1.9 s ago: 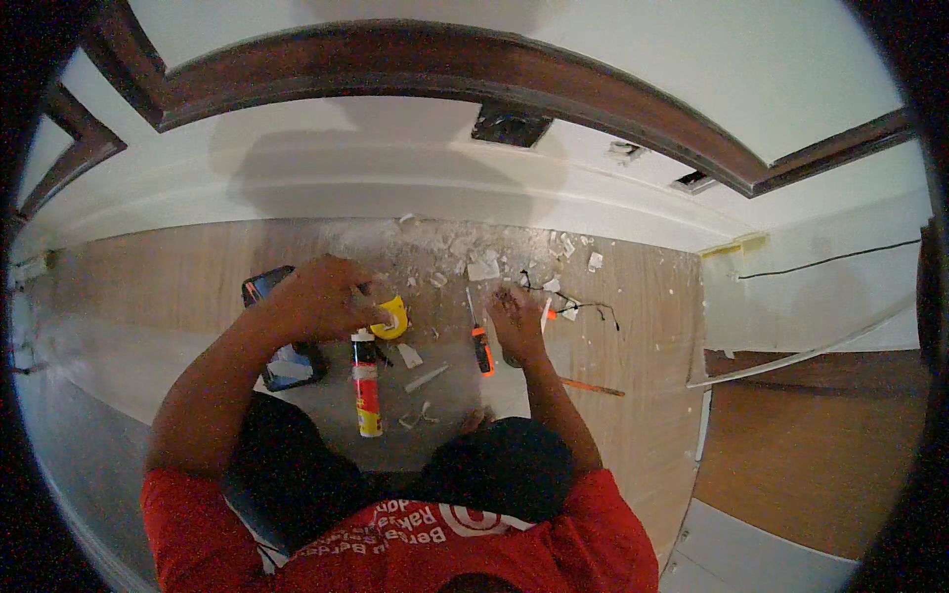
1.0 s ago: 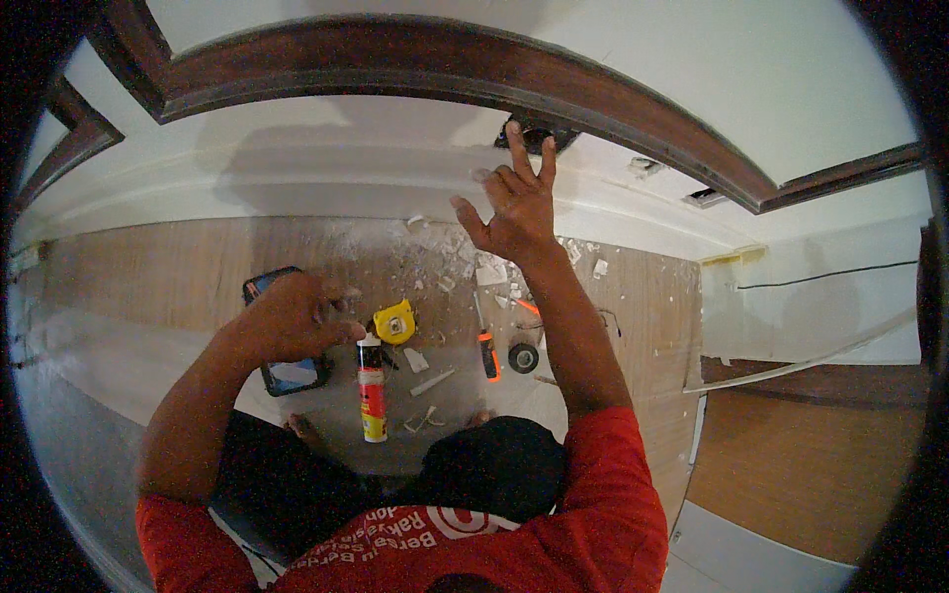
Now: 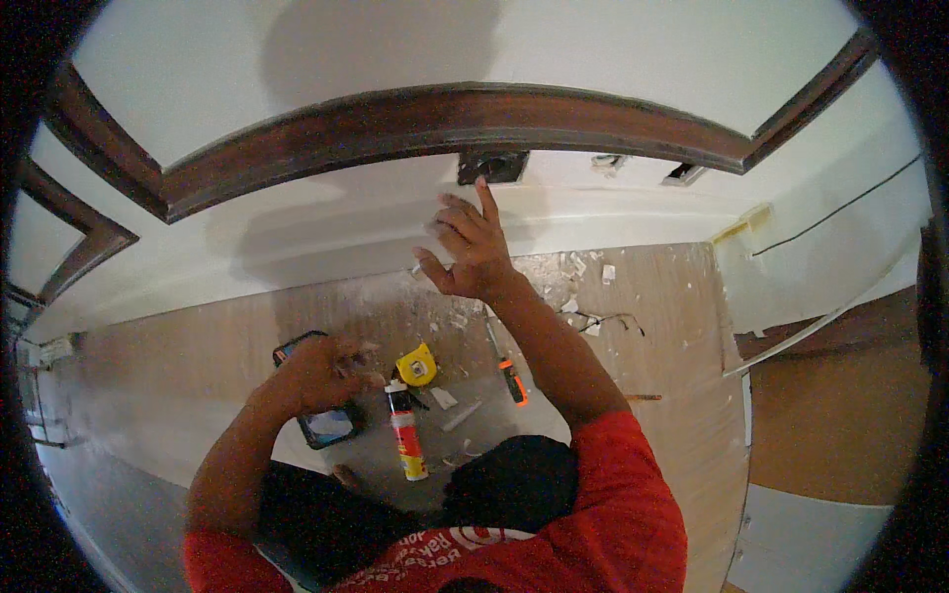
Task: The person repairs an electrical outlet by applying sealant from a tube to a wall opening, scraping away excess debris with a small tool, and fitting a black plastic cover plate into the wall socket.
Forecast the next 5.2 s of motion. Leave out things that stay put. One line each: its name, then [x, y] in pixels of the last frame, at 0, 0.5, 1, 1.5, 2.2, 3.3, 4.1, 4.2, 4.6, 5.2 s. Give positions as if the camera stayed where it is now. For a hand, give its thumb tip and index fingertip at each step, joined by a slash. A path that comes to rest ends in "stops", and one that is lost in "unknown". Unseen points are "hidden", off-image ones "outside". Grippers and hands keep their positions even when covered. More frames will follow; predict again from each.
left hand: [379, 384]/[370, 355] [376, 388]/[369, 353] [378, 387]/[375, 356] [404, 377]/[399, 347] [379, 309]/[366, 287] [390, 348]/[375, 324] [435, 334]/[413, 324] [430, 330]/[409, 326] [457, 331]/[436, 325] [391, 271]/[425, 282]
right hand: [423, 253]/[433, 231] [415, 247]/[430, 232] [416, 300]/[422, 280] [596, 360]/[584, 345] [571, 343]/[559, 340] [600, 335]/[593, 327] [551, 354]/[541, 351] [543, 360]/[539, 357] [572, 346]/[534, 331] [533, 323]/[503, 311]

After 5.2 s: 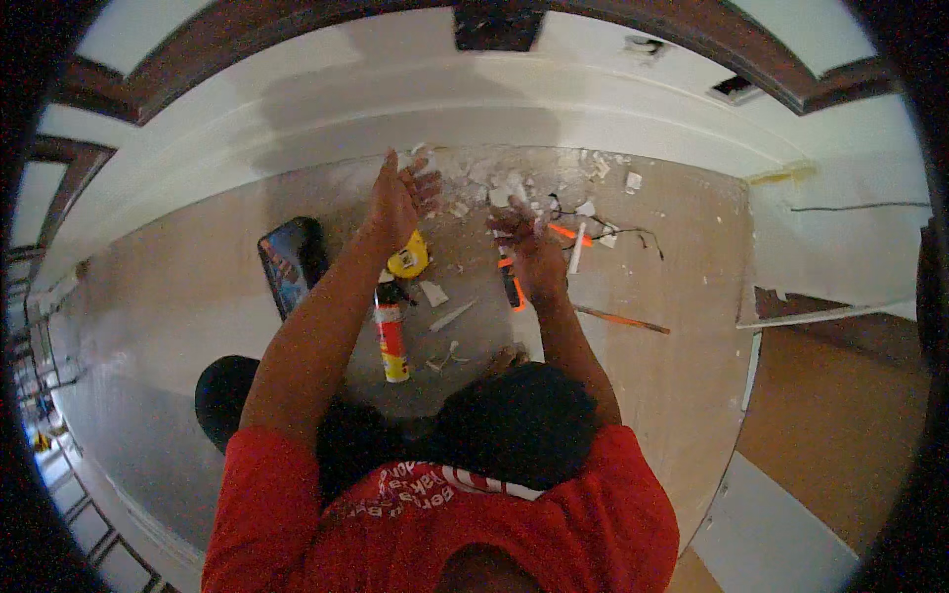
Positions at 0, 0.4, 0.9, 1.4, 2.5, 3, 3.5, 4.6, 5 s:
small white scrap: [433, 292] [433, 292] [444, 291] [497, 235] [487, 210] [490, 208] hidden [412, 154] [426, 166]
left hand: [385, 151]/[425, 165] [373, 222]/[363, 219] [398, 225]/[388, 225] [416, 221]/[405, 215] [491, 220]/[487, 213] [491, 214]/[483, 217] [457, 213]/[444, 224] [438, 142]/[423, 133] [449, 156]/[444, 153]
right hand: [539, 219]/[508, 202] [486, 238]/[482, 228] [452, 310]/[441, 289] [487, 252]/[490, 241] [500, 210]/[509, 212] [501, 206]/[509, 211] [508, 204]/[524, 191] [498, 285]/[513, 268] [560, 251]/[569, 241]

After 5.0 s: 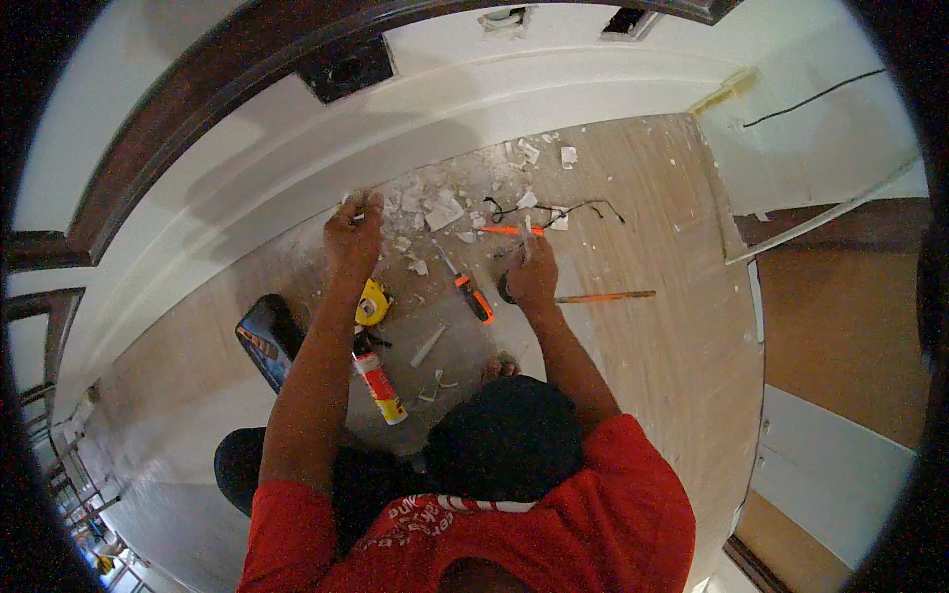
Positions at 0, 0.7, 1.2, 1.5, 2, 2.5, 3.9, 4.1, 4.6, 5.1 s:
slim orange tester screwdriver: [512, 230] [493, 231] [500, 185] [495, 135] [406, 79] [405, 71] [390, 90] [387, 86] [368, 79] [441, 121]
left hand: [372, 199]/[369, 196] [375, 127]/[364, 118] [402, 138]/[403, 136] [378, 117]/[388, 114] [383, 84]/[396, 79] [382, 87]/[392, 74] [375, 75]/[408, 85] [376, 79]/[403, 85] [373, 77]/[395, 77] [390, 67]/[413, 90]
right hand: [516, 252]/[522, 239] [517, 247]/[507, 224] [514, 173]/[505, 164] [500, 133]/[503, 142] [424, 82]/[418, 88] [414, 76]/[403, 85] [410, 66]/[371, 74] [404, 67]/[368, 75] [392, 71]/[363, 81] [454, 80]/[429, 85]

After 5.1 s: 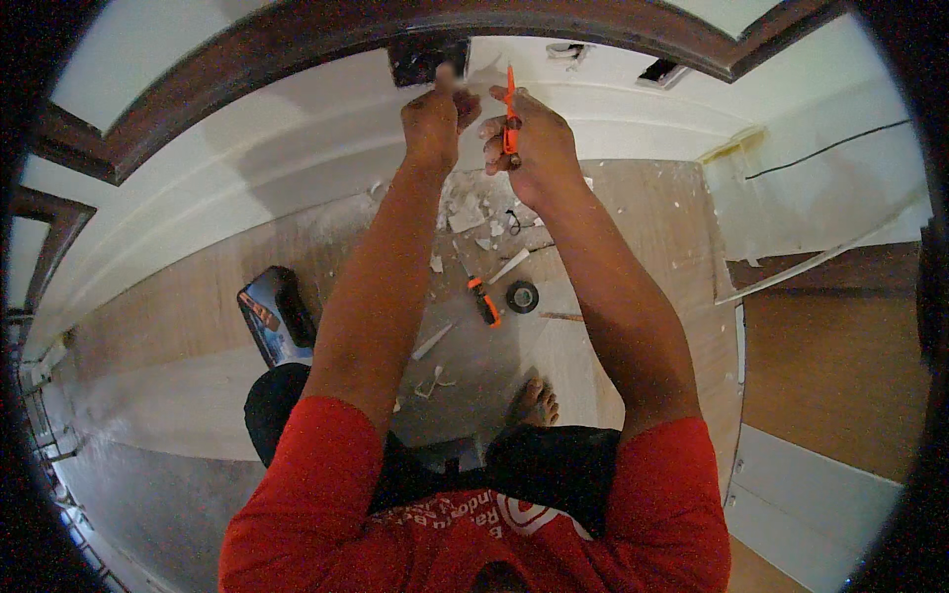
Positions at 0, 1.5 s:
slim orange tester screwdriver: [510, 119] [553, 131]
right hand: [516, 91]/[489, 92] [559, 105]/[529, 103]

